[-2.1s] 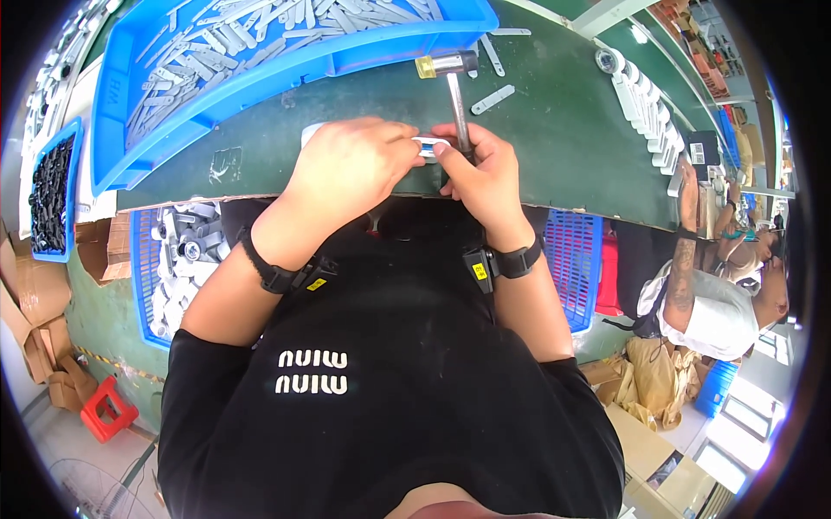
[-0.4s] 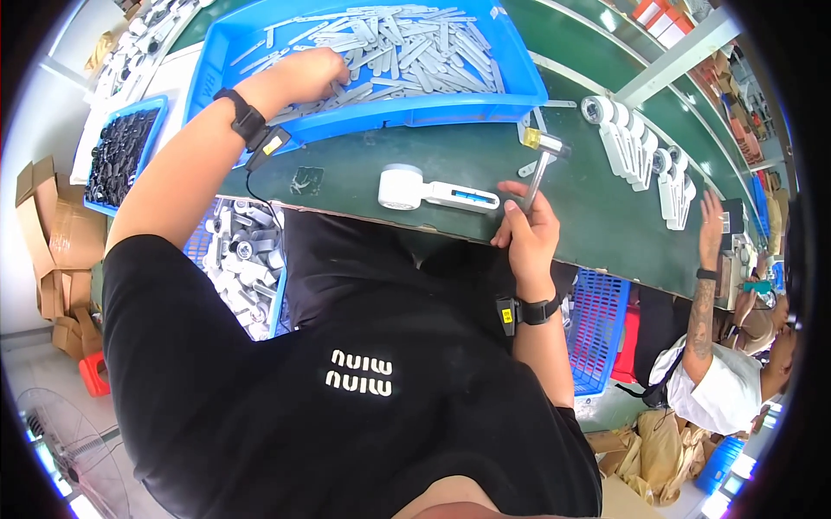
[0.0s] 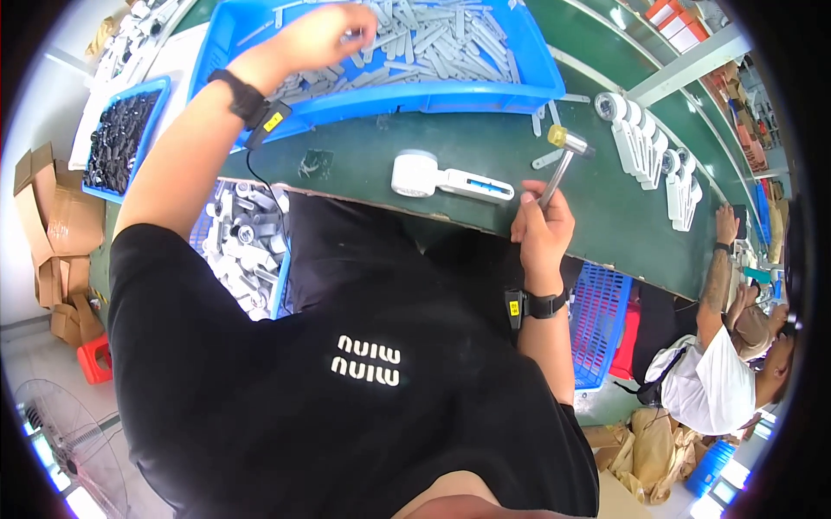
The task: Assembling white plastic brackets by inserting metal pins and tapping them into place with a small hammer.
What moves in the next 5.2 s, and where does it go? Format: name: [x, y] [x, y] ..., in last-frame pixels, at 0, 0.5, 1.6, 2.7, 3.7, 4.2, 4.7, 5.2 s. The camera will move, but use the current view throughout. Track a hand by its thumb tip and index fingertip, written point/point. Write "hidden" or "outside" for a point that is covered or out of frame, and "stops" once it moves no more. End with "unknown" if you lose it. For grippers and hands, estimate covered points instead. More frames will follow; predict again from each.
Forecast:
small hammer with yellow and black tips: [556, 176] [567, 173] [535, 169] [562, 208] [574, 218] [533, 208] [525, 187] [512, 180]
white plastic bracket with round head: [448, 180] [448, 180] [453, 180] [445, 181] [459, 180] [477, 165] [471, 163] [470, 165]
flat gray strip: hidden [499, 172] [477, 183] [489, 188] [495, 185] [467, 165] stops
left hand: [359, 51]/[368, 38] [481, 172]/[476, 160] [457, 190]/[452, 179] [459, 190]/[465, 186] [466, 189]/[470, 179] [449, 178]/[457, 169] [459, 179]/[459, 169] [457, 180]/[461, 165]
right hand: [526, 193]/[522, 180] [532, 178]/[521, 163] [503, 186]/[505, 182] [554, 236]/[565, 194] [553, 245]/[572, 208] [529, 235]/[540, 197] [531, 218]/[534, 177] [529, 208]/[526, 170]

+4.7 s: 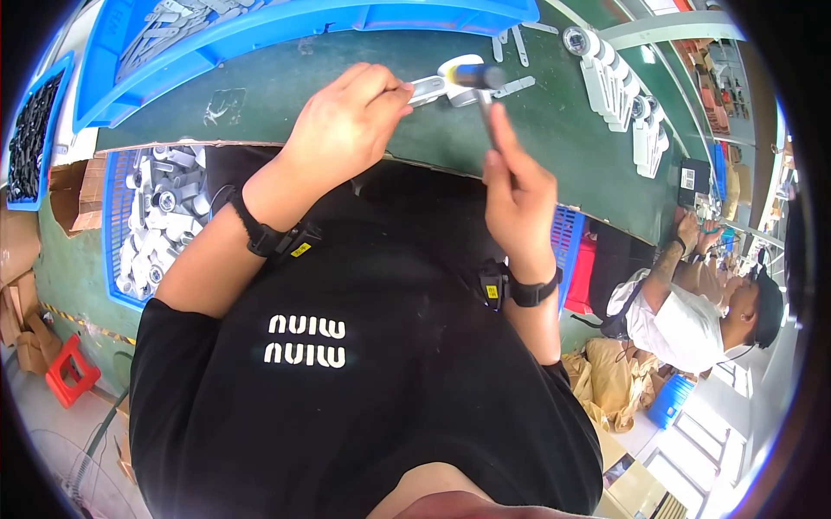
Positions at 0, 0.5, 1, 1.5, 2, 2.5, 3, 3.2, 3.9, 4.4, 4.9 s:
small hammer with yellow and black tips: [490, 119] [475, 111] [455, 117] [476, 102] [532, 125] [471, 107] [542, 124] [543, 126] [526, 378] [476, 416] [488, 404]
white plastic bracket with round head: [428, 88] [429, 90] [426, 92] [427, 93] [431, 94] [412, 94] [178, 237] [163, 187] hidden hidden hidden
flat gray strip: [418, 90] [421, 90] [396, 97] [401, 97] [406, 99] [387, 102] hidden hidden hidden hidden hidden
left hand: [407, 110]/[407, 98] [404, 110]/[410, 93] [405, 110]/[396, 65] [407, 112]/[395, 60] [409, 113]/[401, 73] [395, 115]/[387, 97] [158, 226]/[168, 232] [144, 197]/[151, 192] [216, 185]/[216, 174] [204, 196]/[201, 188] [192, 203]/[190, 195]
right hand: [496, 156]/[502, 108] [495, 144]/[494, 100] [475, 163]/[470, 111] [475, 155]/[467, 109] [509, 160]/[528, 115] [486, 144]/[499, 91] [526, 146]/[533, 102] [526, 152]/[534, 108] [652, 482]/[668, 503] [542, 466]/[548, 498] [571, 445]/[579, 473]

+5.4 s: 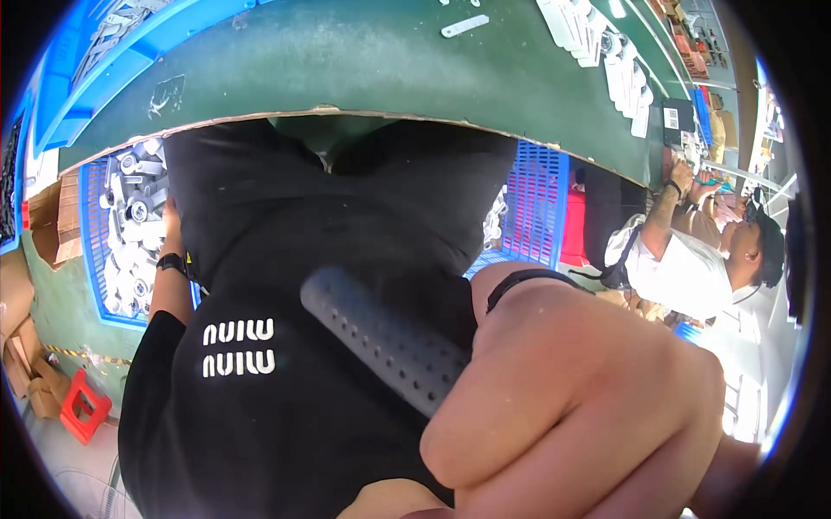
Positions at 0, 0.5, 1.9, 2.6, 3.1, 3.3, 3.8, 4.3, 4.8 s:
small hammer with yellow and black tips: [422, 370] [367, 377] [619, 91] [536, 67] [475, 58] [411, 58] [460, 42] [479, 34] [469, 47]
white plastic bracket with round head: outside outside outside [556, 22] [380, 64] [333, 53] [342, 37] [342, 37] [348, 54]
left hand: [167, 214]/[163, 206] [184, 209]/[181, 201] [154, 217]/[153, 218] unknown
right hand: [644, 368]/[668, 391] [746, 404]/[756, 417] [618, 49]/[592, 30] [572, 47]/[588, 47] [440, 83]/[449, 63] [392, 86]/[400, 65] [428, 68]/[422, 44] [428, 48]/[409, 21] [425, 58]/[423, 58]

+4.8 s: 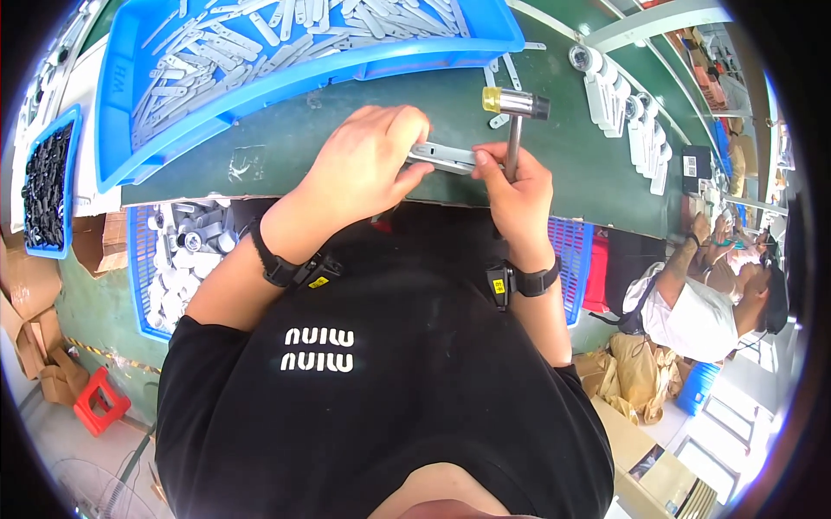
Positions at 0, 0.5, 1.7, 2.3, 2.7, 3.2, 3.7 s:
small hammer with yellow and black tips: [514, 145] [498, 148] [490, 149] [555, 205] [547, 188] [497, 191] [474, 154]
white plastic bracket with round head: [418, 156] [424, 154] [422, 152] [420, 153] [417, 151] [425, 137] [421, 137]
flat gray strip: [441, 153] [446, 154] [455, 155] [460, 159] [461, 158] [396, 151] [412, 140]
left hand: [422, 168]/[415, 137] [425, 165]/[421, 148] [433, 164]/[429, 158] [438, 163]/[430, 159] [433, 161]/[444, 146] [399, 164]/[406, 143] [404, 160]/[405, 146]
right hand: [478, 154]/[476, 152] [471, 157]/[473, 154] [479, 165]/[477, 154] [531, 221]/[550, 186] [536, 215]/[545, 178] [503, 215]/[501, 178] [491, 188]/[493, 146]

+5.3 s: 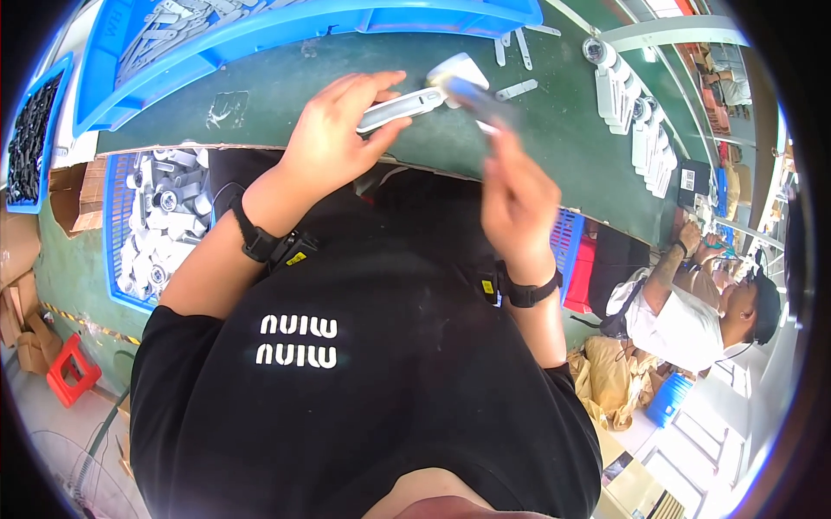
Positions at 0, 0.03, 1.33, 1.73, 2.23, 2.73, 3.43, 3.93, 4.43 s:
small hammer with yellow and black tips: [496, 136] [457, 130] [465, 136] [541, 139] [534, 126] [535, 135] [514, 109] [499, 87] [482, 87]
white plastic bracket with round head: [423, 100] [423, 100] [421, 100] [426, 96] [375, 97] [402, 103] stops
flat gray strip: hidden hidden hidden hidden hidden hidden [439, 48] [424, 98] [425, 108]
left hand: [402, 119]/[402, 77] [402, 119]/[402, 77] [401, 125]/[390, 76] [395, 120]/[389, 98] [438, 130]/[452, 103] outside [450, 83]/[457, 70] [376, 101]/[394, 66] [399, 117]/[389, 99]
right hand: [488, 162]/[494, 117] [483, 163]/[486, 118] [472, 166]/[472, 125] [517, 160]/[525, 125] [519, 149]/[522, 117] [514, 153]/[518, 123] [481, 129]/[473, 113] [462, 102]/[459, 108] [455, 110]/[457, 115]

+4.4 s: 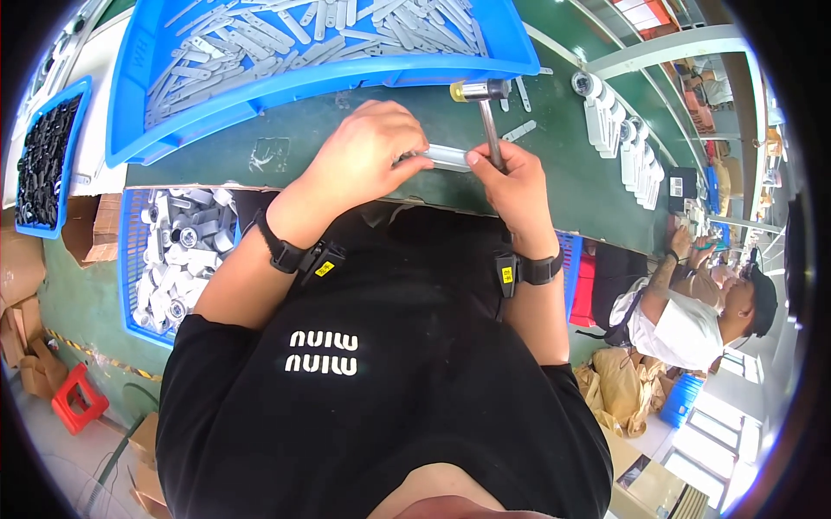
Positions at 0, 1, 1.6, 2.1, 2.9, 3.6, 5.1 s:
small hammer with yellow and black tips: [491, 132] [484, 130] [520, 190] [539, 182] [525, 175] [537, 161] [522, 181]
white plastic bracket with round head: [422, 154] [412, 145] [423, 147] [423, 148] [441, 149] [443, 151] [444, 156]
flat gray strip: [444, 154] [457, 154] [462, 157] [464, 155] [429, 150] [432, 151] [419, 162]
left hand: [423, 165]/[416, 149] [435, 163]/[438, 159] [436, 162]/[436, 161] [436, 158]/[442, 152] [415, 170]/[417, 155] [420, 172]/[421, 160] [421, 173]/[406, 140]
right hand: [468, 154]/[470, 158] [466, 152]/[469, 150] [522, 218]/[530, 183] [524, 212]/[534, 175] [517, 207]/[526, 167] [502, 196]/[506, 159] [489, 209]/[491, 168]

